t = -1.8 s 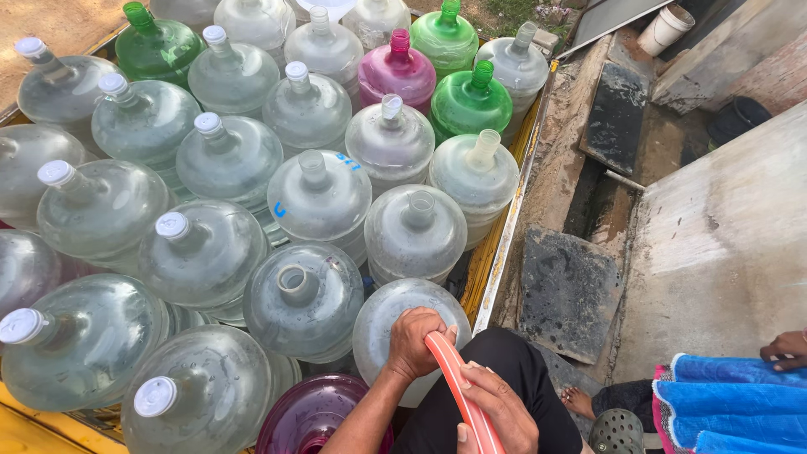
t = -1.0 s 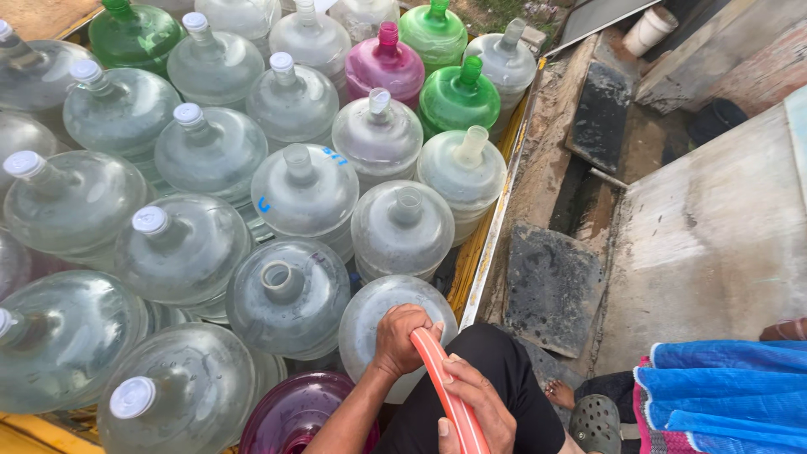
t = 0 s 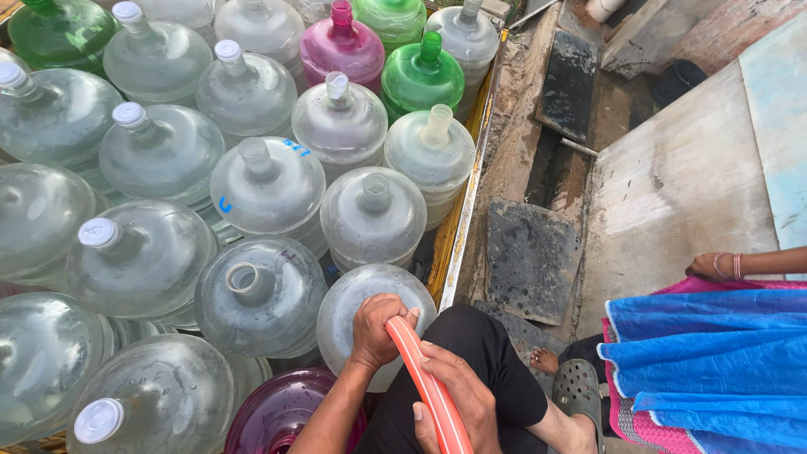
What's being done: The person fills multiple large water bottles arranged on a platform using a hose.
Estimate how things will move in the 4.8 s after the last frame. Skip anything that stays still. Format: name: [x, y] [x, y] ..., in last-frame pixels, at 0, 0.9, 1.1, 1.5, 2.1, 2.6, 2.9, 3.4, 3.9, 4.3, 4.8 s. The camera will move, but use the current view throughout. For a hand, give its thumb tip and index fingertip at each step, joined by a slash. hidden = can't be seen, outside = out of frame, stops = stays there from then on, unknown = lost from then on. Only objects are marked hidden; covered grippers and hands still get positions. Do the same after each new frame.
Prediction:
orange hose with white stripes: [431, 385] [457, 372] [458, 363] [458, 362] [425, 384] [428, 376] [436, 375] [435, 366] [433, 371] [444, 383] [447, 384]
left hand: [418, 313]/[401, 322] [387, 348]/[372, 303] [384, 354]/[371, 307] [383, 348]/[369, 304] [414, 323]/[399, 320] [419, 312]/[402, 320] [424, 313]/[407, 322] [424, 318]/[407, 329] [424, 318]/[407, 327] [422, 312]/[406, 321] [422, 304]/[408, 315]
right hand: [417, 403]/[423, 364] [456, 397]/[463, 357] [464, 394]/[469, 354] [463, 397]/[468, 358] [407, 404]/[418, 361] [422, 408]/[427, 388] [435, 399]/[436, 381] [430, 402]/[441, 380] [430, 400]/[440, 382] [437, 397]/[441, 377] [436, 391]/[438, 364]

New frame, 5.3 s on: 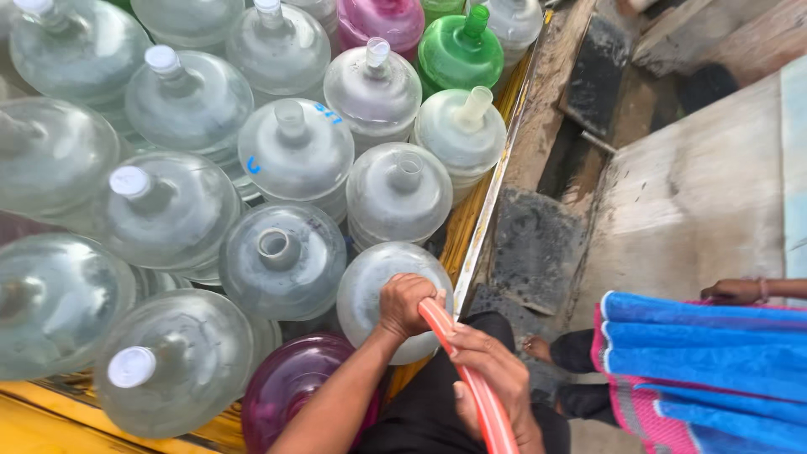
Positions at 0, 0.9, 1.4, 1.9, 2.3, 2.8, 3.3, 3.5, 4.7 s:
orange hose with white stripes: [473, 372] [495, 360] [485, 396] [486, 382] [476, 374] [480, 370] [479, 368] [492, 359] [490, 368]
left hand: [441, 294]/[425, 301] [452, 291]/[437, 303] [450, 293]/[433, 303] [452, 297]/[435, 306] [448, 299]/[431, 309] [451, 300]/[433, 310] [450, 301]/[429, 305] [411, 334]/[418, 261] [466, 307]/[443, 310]
right hand: [456, 382]/[457, 356] [482, 372]/[479, 348] [471, 388]/[465, 360] [478, 393]/[475, 357] [470, 395]/[471, 356] [465, 379]/[469, 341] [466, 376]/[470, 337] [487, 381]/[489, 338] [479, 377]/[480, 340]

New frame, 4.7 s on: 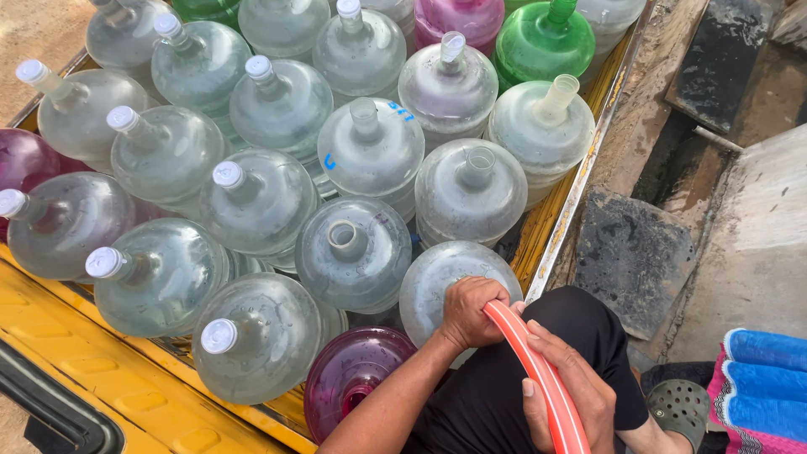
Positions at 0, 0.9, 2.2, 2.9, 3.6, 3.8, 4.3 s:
right hand: [530, 375]/[535, 339] [526, 383]/[534, 346] [514, 381]/[526, 343] [509, 385]/[523, 345] stops

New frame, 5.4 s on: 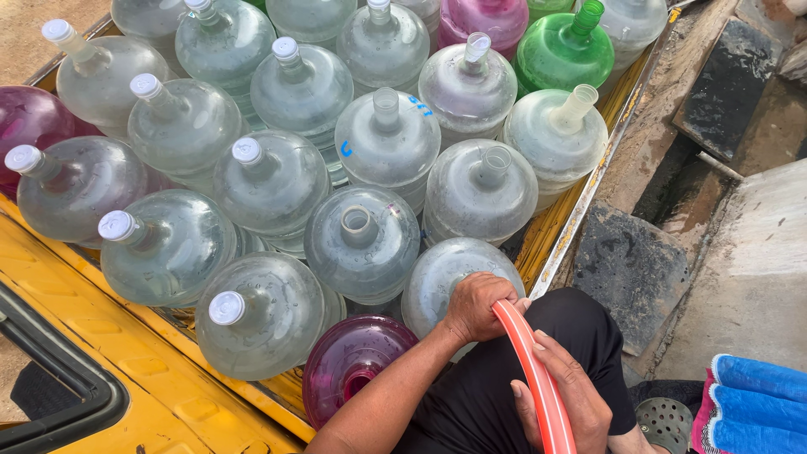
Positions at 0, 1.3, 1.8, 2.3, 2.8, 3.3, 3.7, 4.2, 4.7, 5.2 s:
orange hose with white stripes: [538, 372] [524, 350] [445, 327] [480, 325] [533, 322] [520, 352] [509, 353] [517, 363] stops
white plastic bottle cap: [477, 47] [477, 47] [473, 46] [470, 21] [476, 137] [406, 258] [435, 302] [439, 303] [408, 286] [426, 296]
left hand: [527, 304]/[504, 308] [471, 253]/[478, 231] [467, 57]/[458, 43] [457, 11]/[456, 25] [441, 118]/[458, 130] [427, 258]/[416, 252] [453, 305]/[462, 278] [465, 307]/[469, 288] [438, 284]/[427, 276] [442, 297]/[447, 279]
right hand: [516, 380]/[536, 347] [520, 372]/[535, 346] [499, 339]/[509, 319] unknown

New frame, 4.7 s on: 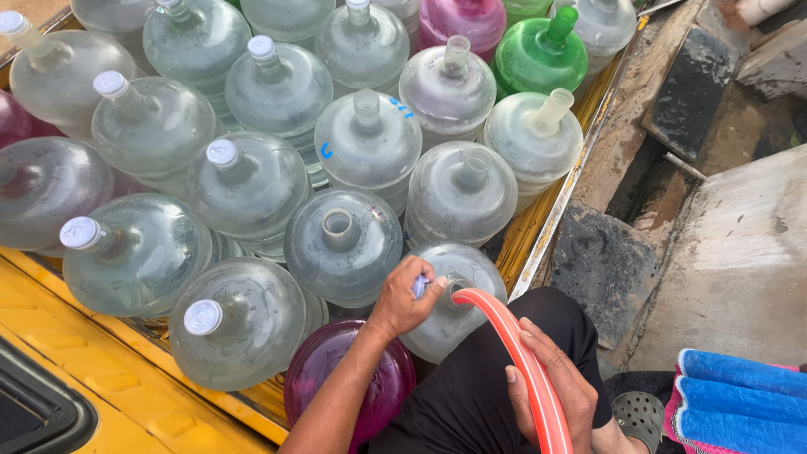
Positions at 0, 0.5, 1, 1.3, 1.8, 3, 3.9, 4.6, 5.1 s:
white plastic bottle cap: [420, 286] [437, 296] [444, 295] [446, 297] [444, 293] [415, 270] [416, 290] [413, 291] [421, 295]
left hand: [444, 284]/[433, 276] [447, 297]/[452, 280] [467, 303]/[467, 286] [469, 303]/[468, 287] [470, 301]/[469, 284] [425, 268]/[421, 266] [415, 266]/[418, 272] [405, 265]/[417, 272] [410, 270]/[420, 277]
right hand: [513, 363]/[526, 333] [511, 361]/[526, 329] [507, 364]/[528, 328] [491, 358]/[514, 321] [502, 358]/[523, 321] stops

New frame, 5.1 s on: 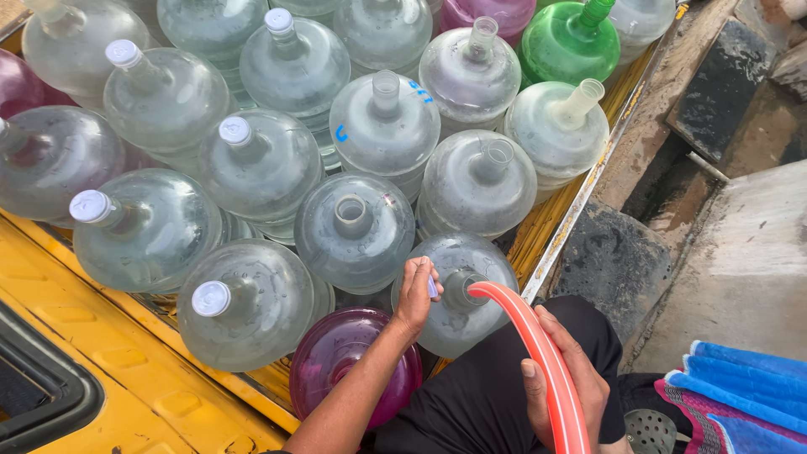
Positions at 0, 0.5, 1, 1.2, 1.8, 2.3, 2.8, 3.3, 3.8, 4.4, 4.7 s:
orange hose with white stripes: [547, 356] [550, 355] [551, 353] [552, 352] [591, 245] [564, 242] [559, 247] [525, 229] [522, 229] [539, 218] [538, 218]
white plastic bottle cap: [432, 286] [433, 289] [430, 276] [434, 277] hidden hidden [465, 305] hidden hidden hidden hidden
left hand: [423, 259]/[432, 267] [426, 263]/[432, 269] [442, 269]/[437, 270] [448, 272]/[442, 269] [480, 313]/[472, 287] [491, 302]/[478, 285] [497, 227]/[484, 203] [509, 154]/[501, 161] [498, 145]/[488, 161] [505, 147]/[497, 161] [506, 155]/[495, 163]
right hand: [524, 356]/[547, 317] [527, 355]/[550, 317] [531, 354]/[553, 316] [535, 353]/[554, 316] [563, 184]/[570, 163] [537, 174]/[543, 156] [532, 178]/[539, 160] [517, 178]/[533, 155] [526, 182]/[531, 177] [537, 178]/[539, 179] [533, 170]/[525, 170]

